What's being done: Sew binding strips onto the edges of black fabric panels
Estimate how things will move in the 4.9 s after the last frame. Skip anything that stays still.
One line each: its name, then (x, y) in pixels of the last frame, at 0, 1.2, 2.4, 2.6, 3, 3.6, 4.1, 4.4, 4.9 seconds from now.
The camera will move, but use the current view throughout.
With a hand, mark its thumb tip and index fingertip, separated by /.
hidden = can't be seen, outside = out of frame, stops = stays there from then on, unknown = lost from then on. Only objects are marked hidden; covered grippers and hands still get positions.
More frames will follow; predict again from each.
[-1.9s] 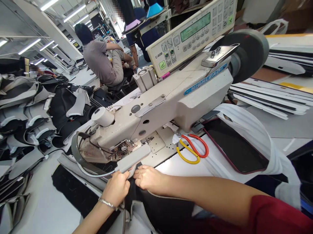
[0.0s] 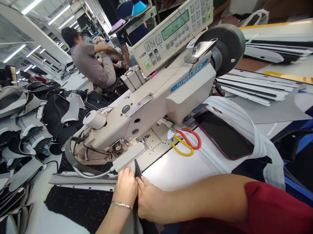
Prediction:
black fabric panel with grey edging and orange stripe: (98, 203) (92, 201) (92, 198) stops
left hand: (130, 178)/(133, 174) (133, 165)/(135, 164) (134, 173)/(134, 163) stops
right hand: (142, 210)/(140, 200) (138, 186)/(137, 181) (145, 194)/(144, 190) stops

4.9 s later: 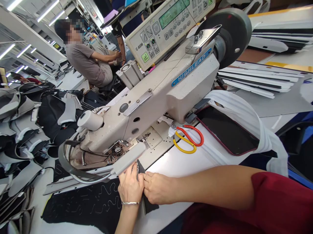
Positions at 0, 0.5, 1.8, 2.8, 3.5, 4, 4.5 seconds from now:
black fabric panel with grey edging and orange stripe: (94, 200) (94, 200) (92, 205) (88, 203) (87, 204) (86, 203) (85, 206)
left hand: (136, 173)/(137, 163) (136, 173)/(134, 162) (131, 173)/(135, 163) (134, 167)/(135, 165) stops
right hand: (147, 194)/(147, 190) (147, 192)/(146, 188) (145, 197)/(146, 193) (144, 188)/(142, 184) (147, 189)/(144, 186) unknown

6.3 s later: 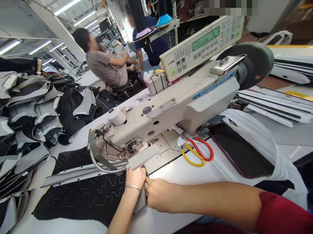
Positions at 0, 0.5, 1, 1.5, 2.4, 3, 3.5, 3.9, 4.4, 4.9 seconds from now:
black fabric panel with grey edging and orange stripe: (90, 194) (99, 191) (97, 191) (97, 191) (90, 187) (91, 188) (91, 193) (82, 187) (74, 184) (72, 178)
right hand: (153, 201)/(154, 201) (153, 204)/(156, 207) (149, 206)/(149, 202) (150, 204)/(152, 205) (149, 192)/(149, 190) (150, 203)/(147, 195) (149, 202)/(148, 199) (144, 182)/(144, 180) (144, 179)/(141, 174) (141, 173)/(140, 171)

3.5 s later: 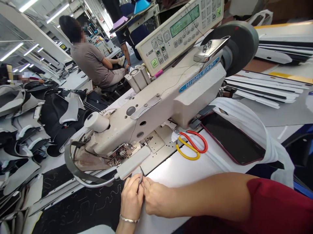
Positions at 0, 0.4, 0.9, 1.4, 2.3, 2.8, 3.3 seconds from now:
black fabric panel with grey edging and orange stripe: (83, 208) (78, 200) (76, 195) (76, 186) (85, 178) (81, 211) outside
left hand: (138, 182)/(143, 177) (134, 168)/(136, 165) (129, 174)/(135, 169) (129, 164)/(133, 162) (119, 164)/(121, 156) outside unknown
right hand: (148, 203)/(148, 200) (142, 183)/(142, 181) (142, 180)/(138, 176) (138, 174)/(136, 173) (143, 171)/(135, 174) outside outside

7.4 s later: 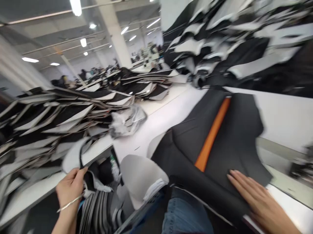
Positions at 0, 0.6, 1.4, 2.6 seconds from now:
black fabric panel with grey edging and orange stripe: (215, 150) (214, 127) (211, 122) (219, 124)
curved grey fabric piece: (78, 155) (238, 158) (246, 160) (245, 158)
left hand: (85, 165)/(82, 177) (281, 192)/outside (290, 168)/(299, 169) (294, 172)/(296, 175)
right hand: (248, 201)/(231, 179) (279, 203)/(267, 178) (278, 199)/(270, 189) (291, 203)/(285, 198)

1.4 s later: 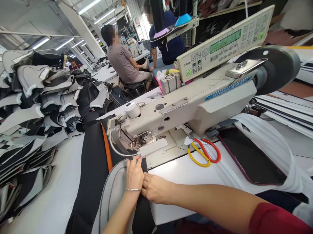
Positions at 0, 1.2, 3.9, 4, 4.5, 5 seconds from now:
black fabric panel with grey edging and orange stripe: (98, 169) (100, 168) (96, 186) (96, 186) (100, 179) (102, 170)
curved grey fabric piece: (115, 195) (118, 188) (122, 198) (121, 197) (125, 194) (125, 187)
short white binding strip: hidden hidden (150, 184) (148, 186) (148, 172) (151, 176)
left hand: (135, 165)/(140, 157) (142, 160)/(146, 156) (147, 180)/(148, 173) (147, 180)/(147, 177) (141, 171)/(146, 162) (145, 172)/(151, 163)
right hand: (144, 193)/(140, 189) (149, 185)/(148, 183) (151, 186)/(159, 195) (149, 185)/(154, 195) (151, 184)/(148, 183) (154, 185)/(153, 187)

